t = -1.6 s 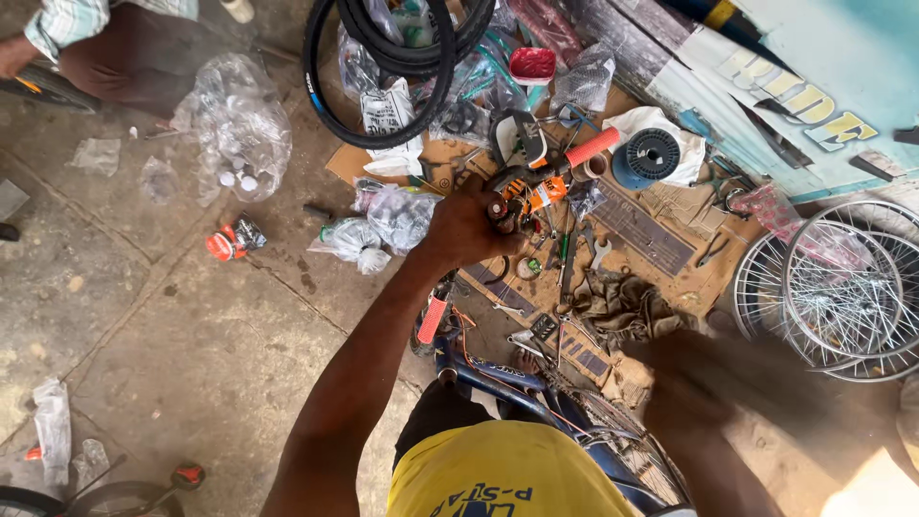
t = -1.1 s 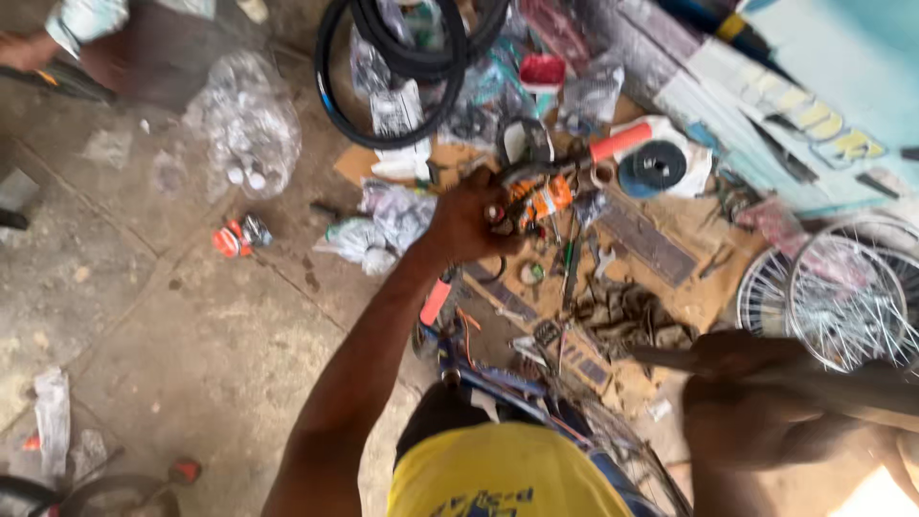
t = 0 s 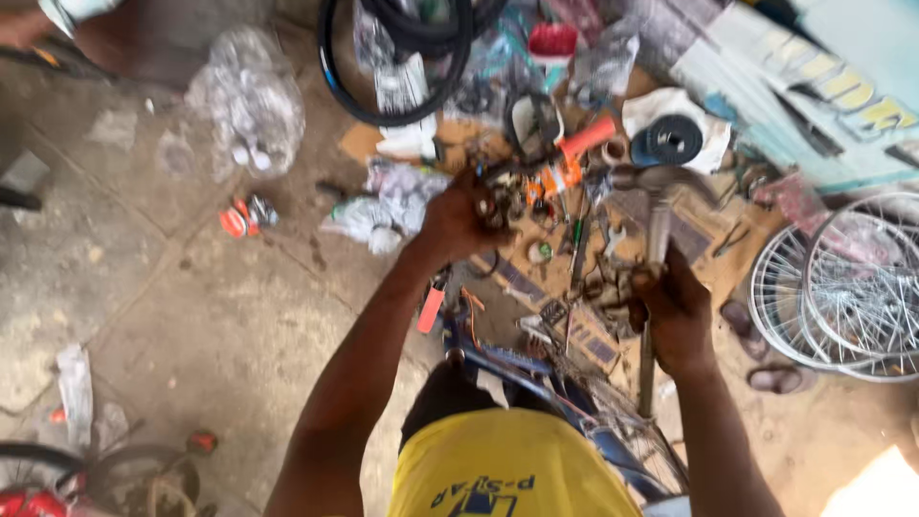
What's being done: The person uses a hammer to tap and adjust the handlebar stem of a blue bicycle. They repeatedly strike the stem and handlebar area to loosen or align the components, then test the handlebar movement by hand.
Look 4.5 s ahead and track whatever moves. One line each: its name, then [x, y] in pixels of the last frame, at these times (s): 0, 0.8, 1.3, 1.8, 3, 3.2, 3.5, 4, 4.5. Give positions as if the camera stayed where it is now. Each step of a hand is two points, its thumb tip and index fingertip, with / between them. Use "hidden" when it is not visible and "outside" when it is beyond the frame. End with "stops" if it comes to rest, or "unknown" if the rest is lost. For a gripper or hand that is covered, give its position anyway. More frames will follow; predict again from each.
metal claw hammer: [655, 266] [552, 300] hidden hidden hidden hidden hidden hidden hidden
handlebar with orange grips and stem: [490, 210] [404, 243] [392, 259] [410, 254] [427, 259] [426, 266] [447, 246] [516, 276] [535, 299]
left hand: [512, 241]/[493, 202] [430, 255]/[417, 256] [408, 261]/[392, 253] [382, 252]/[412, 237] [418, 271]/[419, 226] [417, 278]/[418, 235] [409, 264]/[417, 232] [348, 301]/[381, 294] [418, 325]/[420, 314]
right hand: [641, 287]/[651, 247] [557, 323]/[559, 329] [540, 297]/[538, 286] [482, 274]/[477, 256] [497, 250]/[490, 240] [521, 227]/[520, 217] [533, 223]/[528, 227] [548, 276]/[549, 262] [567, 301]/[568, 284]

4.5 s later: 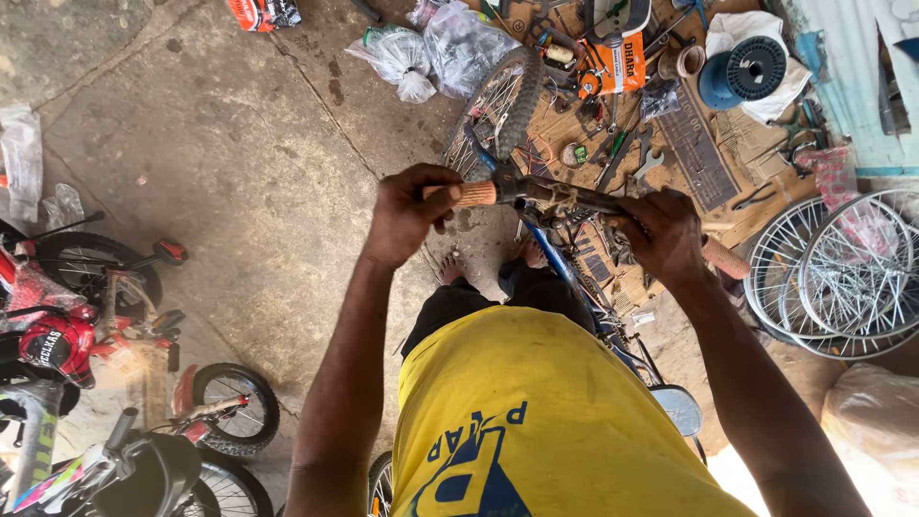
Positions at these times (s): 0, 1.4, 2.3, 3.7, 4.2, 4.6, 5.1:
handlebar with orange grips and stem: [589, 201] [588, 201] [575, 194] [589, 211] [590, 222] [599, 215] [593, 233]
blue bicycle: [572, 280] [572, 280] [572, 280] [564, 262] [560, 270] [564, 273] [564, 277]
left hand: [458, 188]/[461, 177] [476, 226]/[475, 210] [460, 250]/[450, 232] [439, 205]/[439, 203] [452, 190]/[454, 185] [475, 180]/[477, 180] [498, 180]/[498, 180]
right hand: [611, 217]/[620, 200] [618, 228]/[628, 210] [597, 217]/[608, 210] [552, 222]/[554, 220] [542, 223]/[538, 212] [561, 222]/[553, 219] [555, 236]/[576, 198]

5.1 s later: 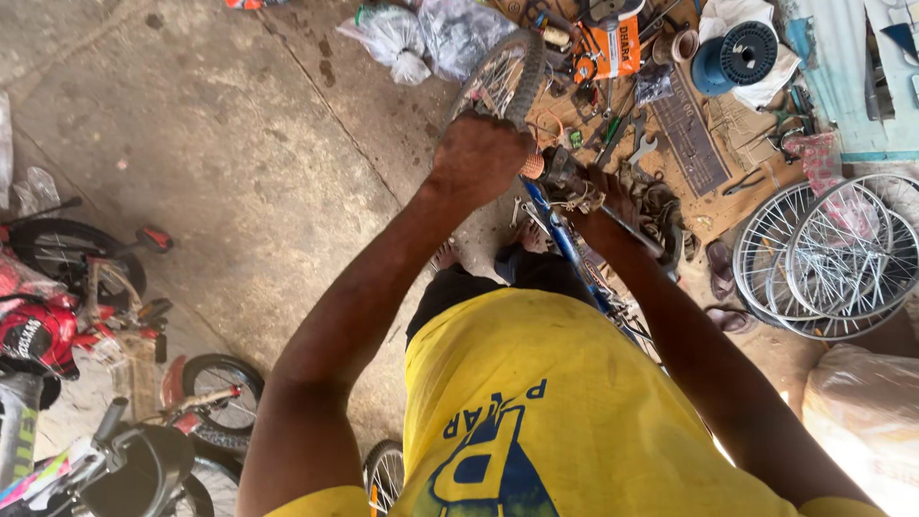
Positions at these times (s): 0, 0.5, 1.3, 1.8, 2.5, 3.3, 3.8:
handlebar with orange grips and stem: [603, 208] [606, 190] [597, 188] [596, 189] [597, 190] [583, 213] [578, 187]
blue bicycle: [572, 256] [563, 239] [560, 235] [579, 251] [577, 259] [609, 318] [616, 310]
left hand: [506, 153]/[506, 154] [462, 129]/[471, 131] [492, 153]/[488, 153] [489, 169]/[486, 170] [509, 121]/[515, 116] [481, 190]/[491, 169] [465, 189]/[467, 171]
right hand: [563, 214]/[584, 174] [555, 206]/[583, 148] [556, 203]/[578, 144] [563, 195]/[579, 138] [543, 203]/[574, 157] [540, 232]/[552, 222] [541, 209]/[541, 198]

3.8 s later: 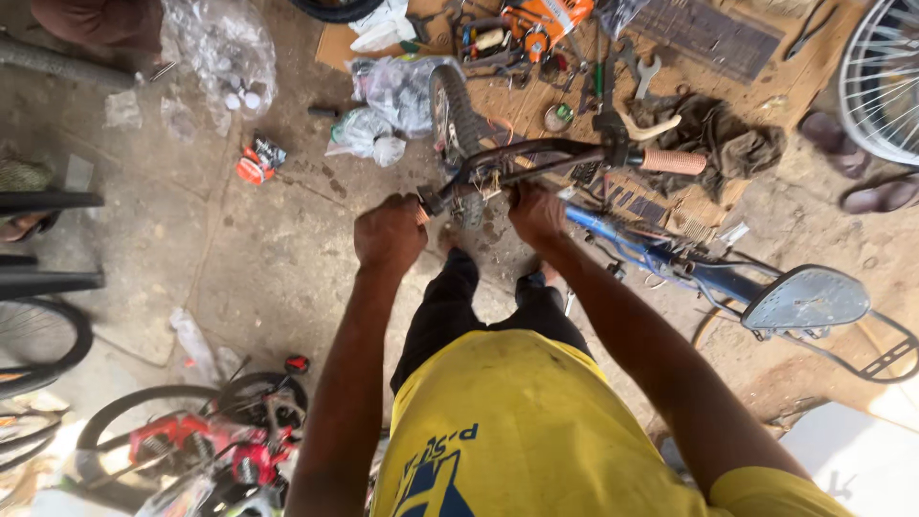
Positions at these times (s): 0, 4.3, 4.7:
handlebar with orange grips and stem: [524, 158] [437, 125] [518, 120]
blue bicycle: [632, 244] [589, 219] [640, 223]
small steel wrench: hidden [506, 278] [526, 305]
left hand: [419, 226]/[412, 211] [440, 149]/[433, 134] [428, 176]/[417, 159]
right hand: [512, 193]/[510, 182] [505, 285]/[508, 283] [537, 301]/[537, 301]

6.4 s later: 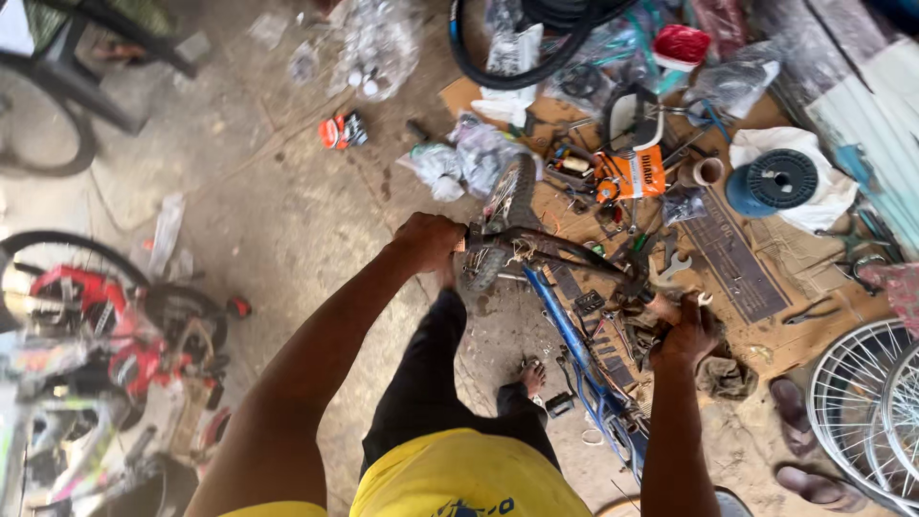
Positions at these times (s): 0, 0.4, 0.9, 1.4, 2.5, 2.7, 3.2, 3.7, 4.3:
handlebar with orange grips and stem: [553, 248] [520, 241] [485, 228] [484, 230] [537, 218] [527, 216] [518, 202] [536, 179] [523, 192]
blue bicycle: [582, 359] [570, 362] [556, 348] [562, 339] [606, 356] [604, 335] [554, 308] [545, 328] [521, 316]
small steel wrench: [701, 306] [660, 235] [617, 163] [610, 182] [546, 272] [542, 263] [533, 241] [508, 297] hidden
left hand: [443, 255]/[452, 241] [420, 288]/[423, 277] [417, 309]/[412, 293] [397, 296]/[398, 283] [451, 289]/[442, 274] [444, 283]/[439, 269] [440, 273]/[438, 256] [470, 241]/[473, 238] [437, 262]/[443, 250]
right hand: [687, 298]/[685, 298] [652, 233]/[653, 251] [610, 171]/[618, 188] [616, 197]/[612, 205] [542, 273]/[540, 269] [534, 254]/[532, 246] [533, 231]/[531, 232] [513, 283]/[517, 289] [528, 237]/[534, 236]

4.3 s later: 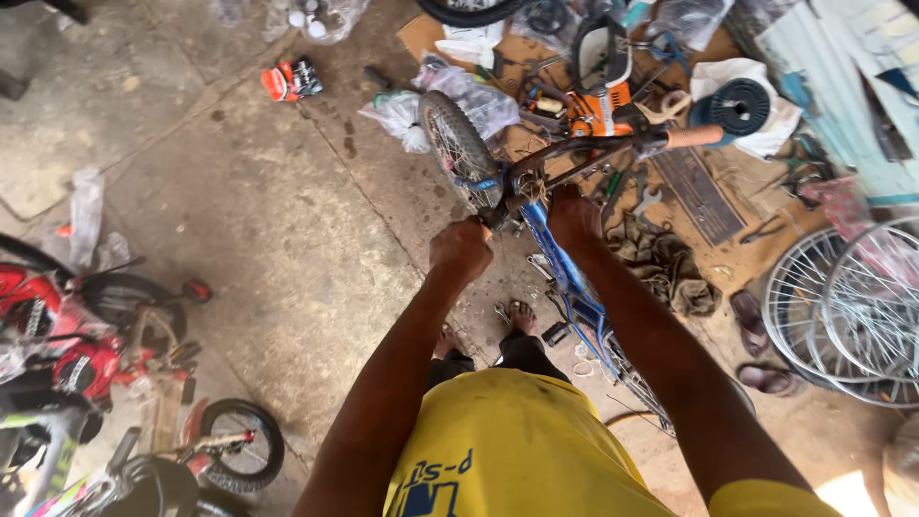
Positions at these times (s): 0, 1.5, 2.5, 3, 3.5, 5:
handlebar with orange grips and stem: [563, 158] [535, 182] [530, 178] [528, 176] [520, 168] [522, 161]
blue bicycle: [572, 287] [610, 275] [613, 270] [614, 279] [629, 283] [602, 281]
small steel wrench: hidden [539, 212] [532, 211] [529, 211] [517, 201] [533, 195]
left hand: [475, 242]/[476, 228] [466, 261]/[463, 243] [463, 260]/[456, 255] [459, 254]/[455, 246] [456, 248]/[446, 240] [435, 235]/[431, 227]
right hand: [550, 202]/[555, 200] [537, 206]/[527, 204] [551, 192]/[545, 188] [530, 208]/[524, 209] [518, 205]/[514, 205] [539, 191]/[537, 189]

